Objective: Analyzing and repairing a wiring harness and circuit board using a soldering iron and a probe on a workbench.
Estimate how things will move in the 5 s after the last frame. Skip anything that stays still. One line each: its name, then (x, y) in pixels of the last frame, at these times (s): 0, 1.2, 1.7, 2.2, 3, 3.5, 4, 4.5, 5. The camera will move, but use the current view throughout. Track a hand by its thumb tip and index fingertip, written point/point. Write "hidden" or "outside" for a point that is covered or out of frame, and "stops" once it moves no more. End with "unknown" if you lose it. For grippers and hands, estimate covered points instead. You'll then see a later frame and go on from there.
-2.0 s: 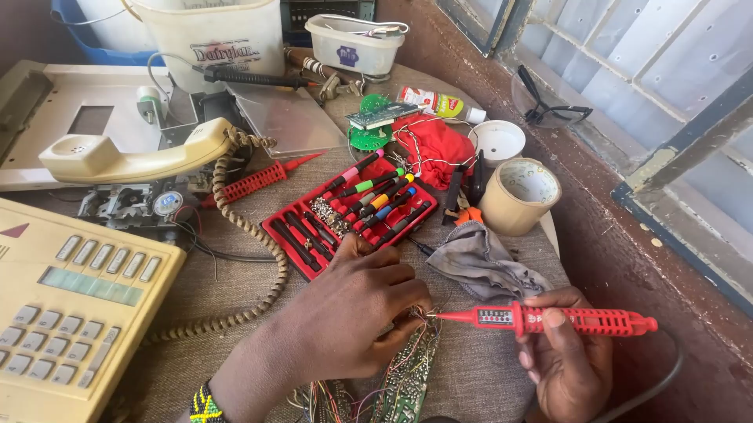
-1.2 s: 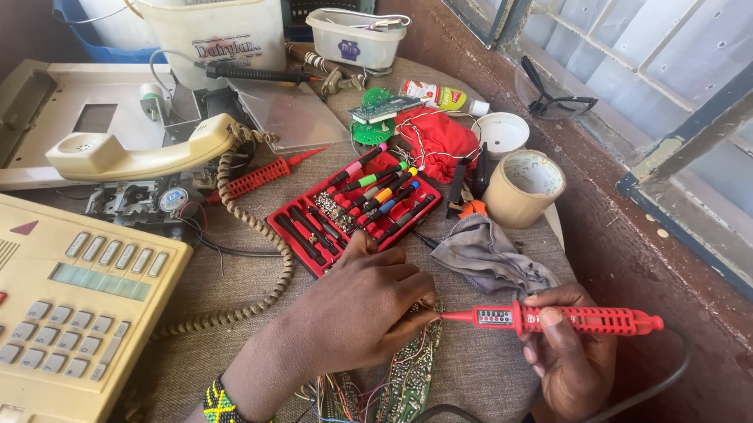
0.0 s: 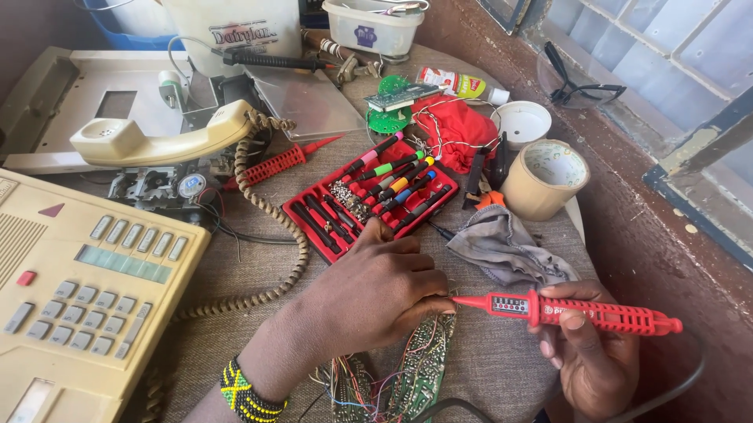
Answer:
red voltage tester probe: (565, 313) (569, 315) (561, 315) (566, 315) (559, 325) (571, 315) (559, 326) stops
left hand: (460, 312)/(429, 302) (409, 316)/(443, 300) (411, 314)/(438, 304) (406, 322)/(440, 302) (452, 319)/(433, 306) (443, 307)/(419, 300) (429, 330)/(445, 291) (453, 336)/(459, 303) (453, 329)/(456, 317)
right hand: (574, 314)/(550, 297) (585, 316)/(557, 301) (569, 315)/(546, 300) (576, 315)/(555, 301) (558, 326)/(542, 309) (584, 315)/(558, 301) (565, 322)/(544, 314) stops

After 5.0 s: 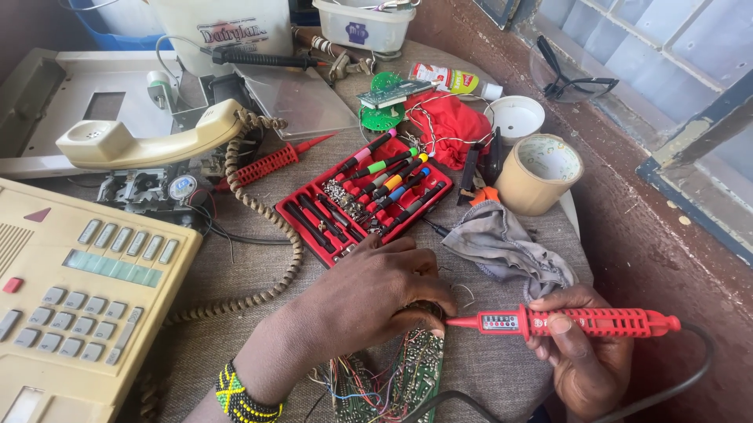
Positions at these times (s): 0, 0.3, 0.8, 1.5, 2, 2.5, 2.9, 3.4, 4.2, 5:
red voltage tester probe: (555, 322) (556, 322) (556, 323) (569, 311) (558, 304) (559, 305) (559, 306) (554, 309) (554, 310) (553, 316)
left hand: (450, 328)/(452, 316) (450, 332)/(452, 314) (451, 330)/(437, 318) (422, 284)/(454, 247) (452, 292)/(433, 278) (453, 291)/(429, 289) (452, 297)/(464, 280) (454, 295)/(431, 285) stops
right hand: (560, 318)/(539, 310) (561, 319)/(538, 311) (559, 320)/(536, 310) (575, 304)/(556, 298) (556, 302)/(543, 289) (556, 304)/(542, 291) (558, 306)/(541, 293) (547, 310)/(536, 296) (546, 314)/(536, 296) (533, 324)/(542, 303)

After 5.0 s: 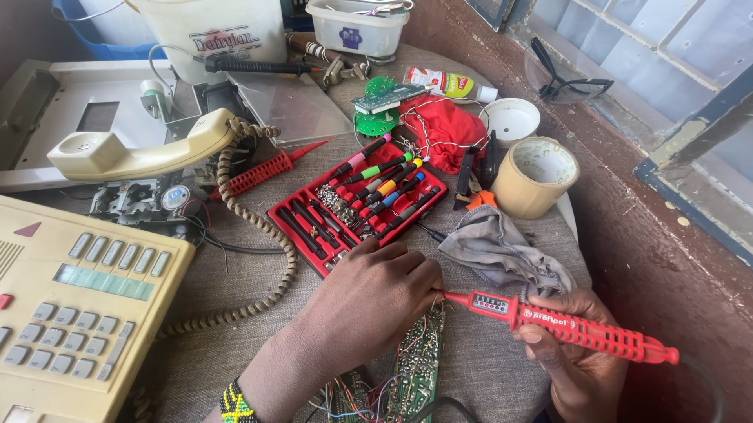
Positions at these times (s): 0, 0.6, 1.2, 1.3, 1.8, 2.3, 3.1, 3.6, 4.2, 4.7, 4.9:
red voltage tester probe: (549, 321) (550, 314) (551, 310) (551, 310) (554, 311) (553, 315) (557, 312) (567, 311) (565, 329) (571, 319) (569, 317)
left hand: (447, 298)/(426, 290) (441, 293)/(423, 290) (417, 318)/(426, 296) (425, 305)/(413, 297) (450, 300)/(424, 290) (449, 297)/(422, 291) (443, 292)/(424, 290) (451, 286)/(423, 286) (421, 275)/(425, 273) (352, 206)/(361, 197) (349, 213)/(360, 200)
right hand: (529, 329)/(538, 308) (529, 322)/(539, 301) (529, 319)/(538, 296) (529, 320)/(538, 297) (536, 321)/(542, 297) (536, 326)/(544, 300) (541, 322)/(545, 298) (564, 324)/(565, 301) (563, 328)/(552, 319) (578, 322)/(559, 301) (581, 321)/(562, 301)

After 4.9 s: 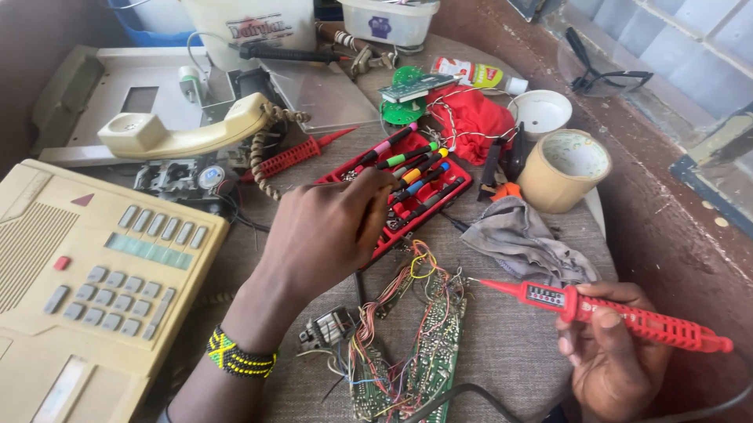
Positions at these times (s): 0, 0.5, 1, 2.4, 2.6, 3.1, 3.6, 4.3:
narrow connector board with wires: (394, 288) (394, 288) (394, 288) (416, 274) stops
left hand: (379, 196)/(389, 183) (390, 207)/(390, 208) (407, 250)/(381, 260) (437, 296)/(418, 255) stops

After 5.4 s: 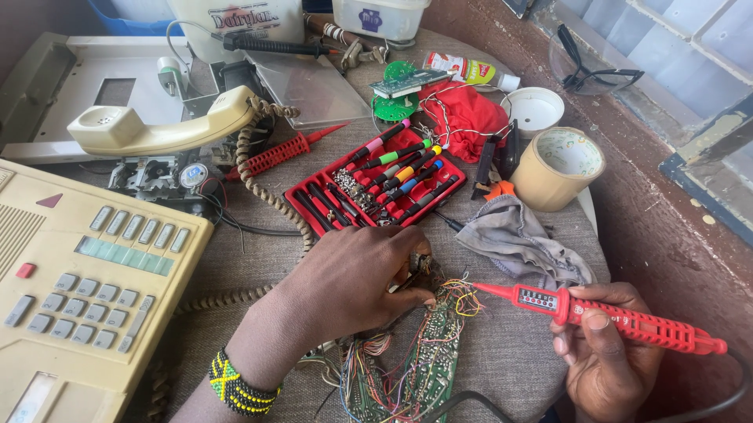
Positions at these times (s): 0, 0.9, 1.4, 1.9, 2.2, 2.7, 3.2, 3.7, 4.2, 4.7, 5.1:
red voltage tester probe: (591, 314) (591, 315) (591, 315) (593, 316) (594, 315) (599, 314) (597, 313) (595, 312) (612, 314) (588, 359) (551, 351)
narrow connector board with wires: (409, 277) (409, 277) (410, 278) (398, 289) (398, 289) (398, 289) (406, 283) (397, 280) (418, 281) stops
left hand: (431, 301)/(413, 260) (430, 300)/(412, 258) (430, 299)/(414, 258) (436, 271)/(423, 236) (370, 191)/(352, 198) (404, 313)/(372, 286) (408, 324)/(372, 279) (396, 299)/(366, 300) (378, 289)/(365, 292) (391, 296)/(374, 296) (405, 293)/(381, 297)
right hand: (597, 315)/(581, 296) (596, 316)/(580, 297) (595, 316)/(577, 297) (599, 318)/(582, 298) (600, 317)/(582, 298) (604, 315)/(588, 299) (600, 316)/(587, 296) (603, 314)/(586, 295) (620, 322)/(604, 301) (591, 378)/(577, 337) (539, 363)/(538, 327)

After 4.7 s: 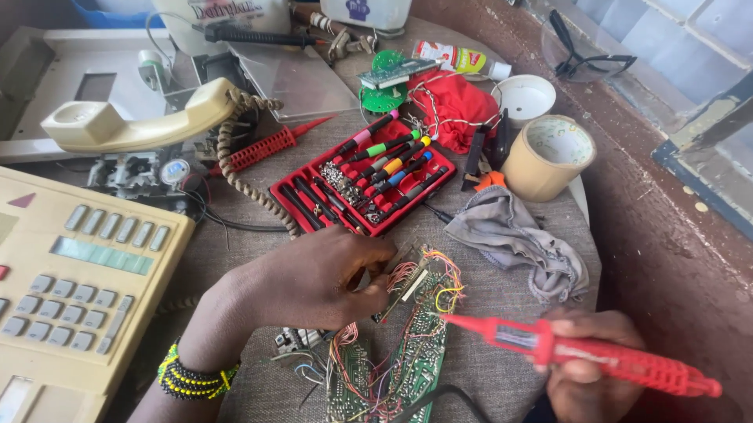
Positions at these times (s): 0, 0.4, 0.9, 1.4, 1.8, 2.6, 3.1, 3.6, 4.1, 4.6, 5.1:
red voltage tester probe: (575, 351) (539, 344) (531, 345) (540, 336) (533, 334) (587, 306) (593, 309) (585, 311) (568, 330) (591, 313) (605, 306)
metal switch mechanism with white plastic end: (299, 338) (299, 338) (299, 338) (299, 338) (299, 338) (303, 329) (335, 294) (421, 282) (421, 286) (408, 269) (379, 259)
left hand: (376, 292)/(359, 292) (391, 288)/(366, 293) (392, 289)/(376, 295) (394, 289)/(374, 296) (396, 287)/(377, 293) (327, 341)/(302, 323) (334, 318)/(337, 260) (424, 300)/(423, 253) (427, 302)/(420, 256) (410, 287)/(395, 251) (380, 271)/(366, 247)
right hand: (578, 370)/(565, 329) (527, 356)/(527, 319) (509, 358)/(513, 319) (523, 344)/(531, 313) (508, 341)/(521, 318) (605, 310)/(578, 287) (611, 311)/(581, 289) (602, 321)/(569, 290) (578, 351)/(550, 311) (621, 328)/(583, 297) (643, 314)/(590, 288)

